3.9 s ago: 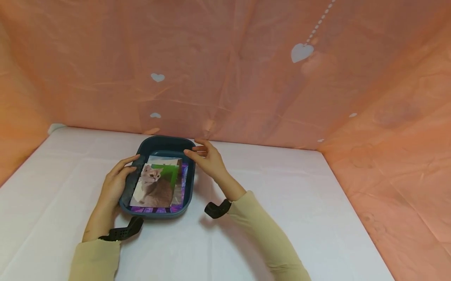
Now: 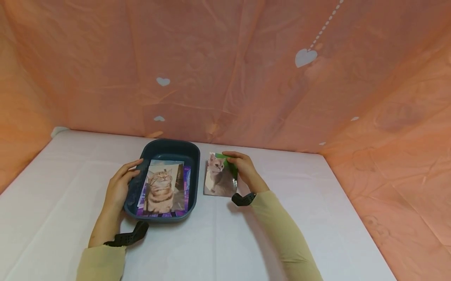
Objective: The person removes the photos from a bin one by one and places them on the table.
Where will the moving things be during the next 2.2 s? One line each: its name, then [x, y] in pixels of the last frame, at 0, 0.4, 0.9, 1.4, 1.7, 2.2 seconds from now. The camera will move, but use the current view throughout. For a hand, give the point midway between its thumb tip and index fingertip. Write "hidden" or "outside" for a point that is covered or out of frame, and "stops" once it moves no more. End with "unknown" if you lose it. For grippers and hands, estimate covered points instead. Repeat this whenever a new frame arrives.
right hand: [222, 156] [222, 155] [222, 153] [225, 147] [215, 144] [186, 142]

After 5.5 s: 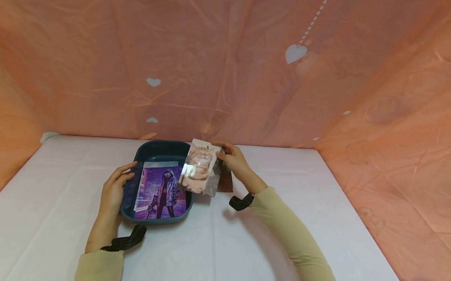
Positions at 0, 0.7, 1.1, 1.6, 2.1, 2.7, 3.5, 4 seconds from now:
orange tabby cat photo: [200, 168] [234, 173] [246, 175] [253, 177] [251, 175] stops
right hand: [211, 148] [241, 153] [251, 156] [251, 159] [251, 156] [254, 153] [210, 144] [181, 145]

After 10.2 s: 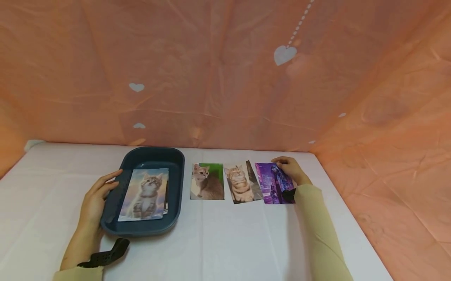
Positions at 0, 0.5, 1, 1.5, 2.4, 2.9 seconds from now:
right hand: [272, 163] [268, 156] [248, 158] [227, 164] [187, 164] [167, 159]

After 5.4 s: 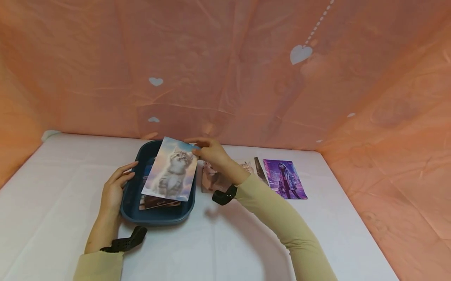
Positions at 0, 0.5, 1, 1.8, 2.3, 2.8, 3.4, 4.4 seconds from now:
pastel gray kitten photo: [171, 169] [196, 178] [217, 194] [220, 217] [220, 221] stops
right hand: [185, 145] [205, 152] [222, 167] [224, 190] [223, 195] [220, 186] [193, 161] [164, 162]

